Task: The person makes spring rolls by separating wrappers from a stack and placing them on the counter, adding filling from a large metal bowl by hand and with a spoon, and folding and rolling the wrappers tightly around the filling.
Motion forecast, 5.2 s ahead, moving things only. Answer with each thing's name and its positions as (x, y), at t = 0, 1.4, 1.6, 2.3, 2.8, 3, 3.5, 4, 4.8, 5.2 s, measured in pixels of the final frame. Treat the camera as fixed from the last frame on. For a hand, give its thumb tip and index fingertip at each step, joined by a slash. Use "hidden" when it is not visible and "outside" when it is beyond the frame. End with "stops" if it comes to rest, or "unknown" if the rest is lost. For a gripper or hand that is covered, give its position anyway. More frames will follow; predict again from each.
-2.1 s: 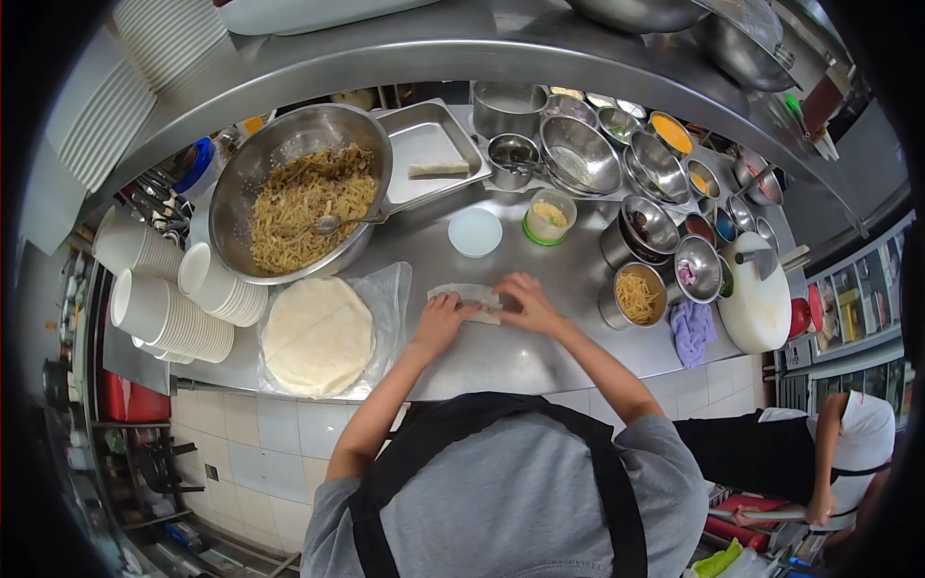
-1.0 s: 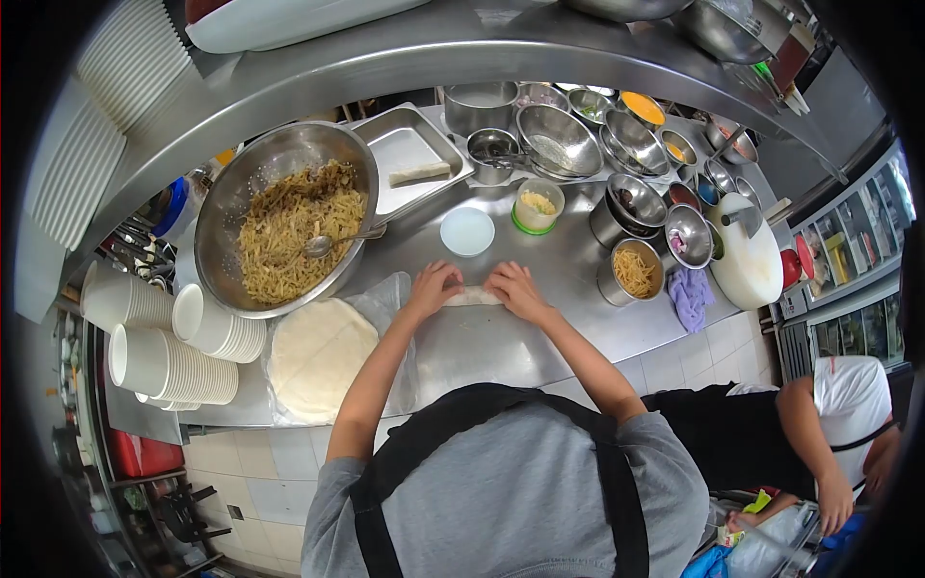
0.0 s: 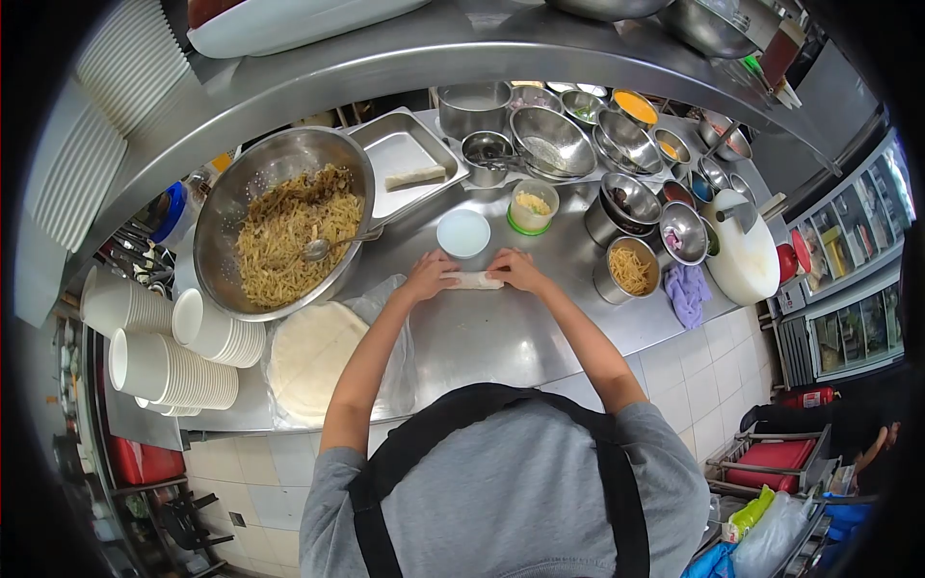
rolled spring roll: (473, 280) (479, 284) (480, 283) (482, 285) (478, 286) (469, 290) (457, 271) hidden hidden (428, 188)
left hand: (454, 281)/(456, 269) (465, 302)/(470, 277) (472, 300)/(475, 274) (472, 300)/(480, 280) (470, 301)/(471, 276) (471, 303)/(475, 286) (463, 262)/(469, 259) (421, 170)/(418, 159) (422, 190)/(416, 171) (441, 357)/(448, 338)
right hand: (490, 279)/(491, 273) (498, 281)/(497, 268) (485, 262)/(481, 247) (498, 296)/(497, 275) (490, 296)/(484, 275) (490, 283)/(484, 265) (520, 241)/(516, 230) (588, 296)/(582, 288) (586, 292)/(580, 285) (417, 289)/(402, 273)

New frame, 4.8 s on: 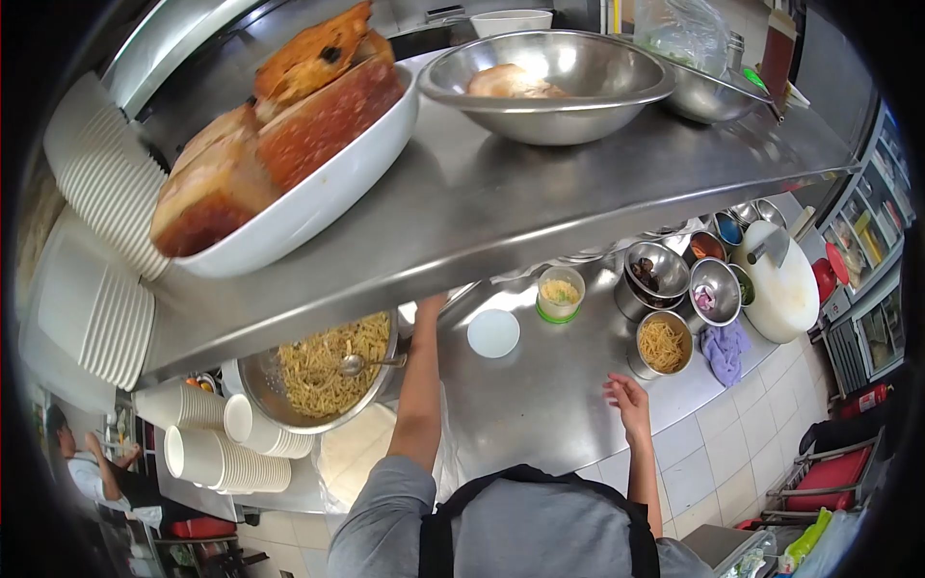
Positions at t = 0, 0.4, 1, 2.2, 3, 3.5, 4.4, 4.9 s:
thin round spring roll wrapper: hidden (360, 470) (355, 477) (487, 436) (518, 419) (511, 423) stops
metal spoon: (369, 363) (369, 363) (369, 363) (369, 363) (369, 363) (367, 361) (345, 344) (335, 336)
left hand: (449, 290)/(441, 270) (476, 459)/(482, 441) (392, 483)/(365, 476) (480, 424)/(478, 422) (466, 427)/(465, 410) (439, 439)/(433, 425) (300, 415)/(270, 408) (297, 409)/(271, 406)
right hand: (614, 382)/(610, 375) (447, 403)/(431, 389) (373, 468)/(366, 461) (504, 420)/(501, 418) (555, 383)/(553, 359) (382, 358)/(368, 349) (338, 295)/(337, 293) (344, 350)/(336, 344)

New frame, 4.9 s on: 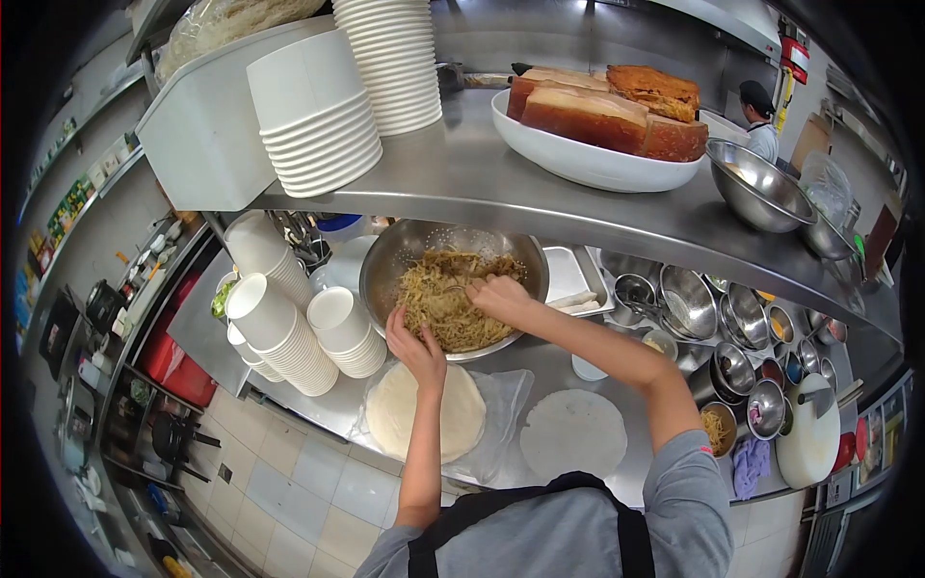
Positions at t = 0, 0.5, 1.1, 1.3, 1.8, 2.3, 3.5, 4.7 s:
metal spoon: (465, 290) (466, 295) (466, 300) (492, 277) (507, 279) (501, 282) (499, 293) (587, 388)
left hand: (422, 325)/(402, 308) (422, 325)/(405, 309) (422, 326)/(408, 309) (425, 326)/(413, 308) (428, 328)/(418, 311) (448, 334)/(437, 320) (462, 307)/(458, 297) (514, 357)/(518, 340)
right hand: (487, 301)/(482, 293) (498, 289)/(501, 290) (484, 310)/(481, 305) (514, 287)/(509, 285) (536, 291)/(536, 291) (521, 300)/(522, 300) (514, 295)/(514, 295) (617, 386)/(614, 383)

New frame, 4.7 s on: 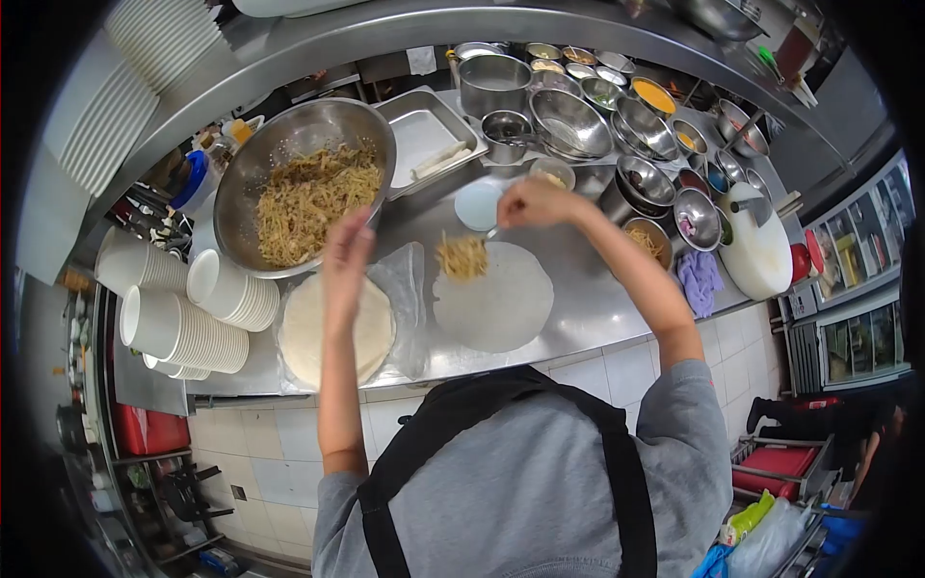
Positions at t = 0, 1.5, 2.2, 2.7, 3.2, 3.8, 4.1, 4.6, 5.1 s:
metal spoon: (483, 238) (501, 226) (394, 195) (328, 179) (431, 186) (518, 266) (420, 173) (343, 210) (346, 207)
portion of shredded vegetable filling: (461, 257) (488, 312) stops
left hand: (367, 231)/(367, 212) (379, 285)/(376, 272) (293, 247)/(288, 244) (282, 204)/(277, 201) (384, 209)/(380, 205) (480, 308)/(481, 299) (448, 308)/(450, 299) (471, 342)/(461, 293) (484, 329)/(479, 295)
right hand: (508, 225)/(504, 222) (533, 212)/(527, 211) (334, 193)/(337, 194) (346, 164)/(348, 166) (479, 169)/(472, 172) (544, 249)/(542, 251) (476, 169)/(476, 163) (382, 201)/(372, 188) (495, 326)/(488, 294)

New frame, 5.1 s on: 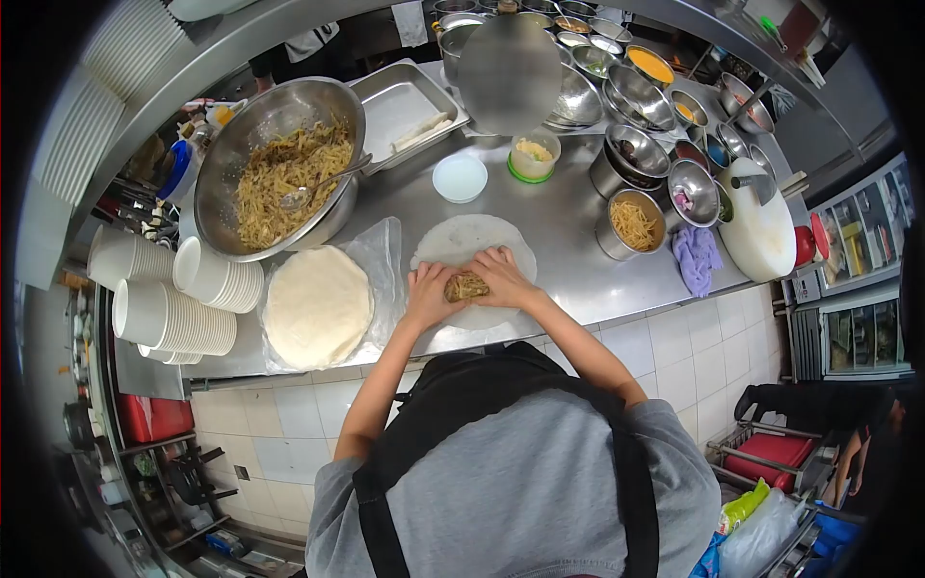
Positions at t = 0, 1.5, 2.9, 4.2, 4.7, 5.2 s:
portion of shredded vegetable filling: (467, 286) (474, 285) (490, 280) (473, 288) (479, 285) (480, 285)
left hand: (462, 306)/(457, 270) (458, 304)/(456, 287) (487, 299)/(477, 269) (468, 306)/(460, 276) (465, 308)/(460, 280) (442, 308)/(441, 284)
right hand: (473, 302)/(465, 269) (488, 301)/(479, 275) (507, 291)/(497, 258) (486, 305)/(473, 272) (501, 299)/(486, 265) (506, 290)/(494, 263)

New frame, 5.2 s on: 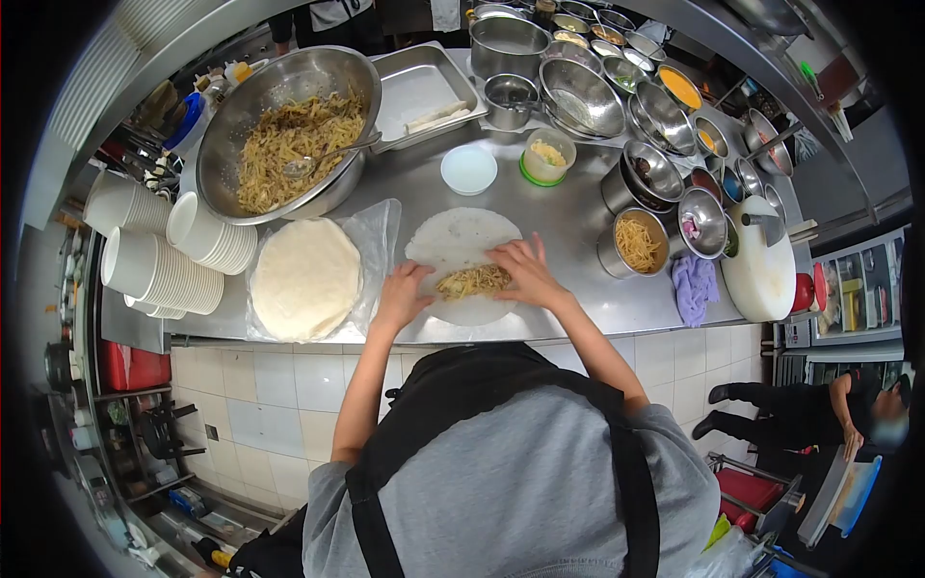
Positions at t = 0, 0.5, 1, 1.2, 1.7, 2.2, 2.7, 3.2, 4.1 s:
left hand: (431, 299)/(433, 274) (430, 295)/(428, 292) (424, 297)/(421, 294) (452, 283)/(449, 279) (423, 313)/(424, 305) (435, 297)/(432, 291) (452, 291)/(451, 274) (302, 166)/(304, 158) (278, 131)/(276, 126)
right hand: (498, 291)/(490, 262) (508, 296)/(497, 295) (504, 293)/(503, 290) (488, 277)/(488, 272) (505, 264)/(492, 250) (496, 285)/(494, 271) (492, 297)/(486, 266) (502, 265)/(490, 251) (521, 274)/(512, 257)

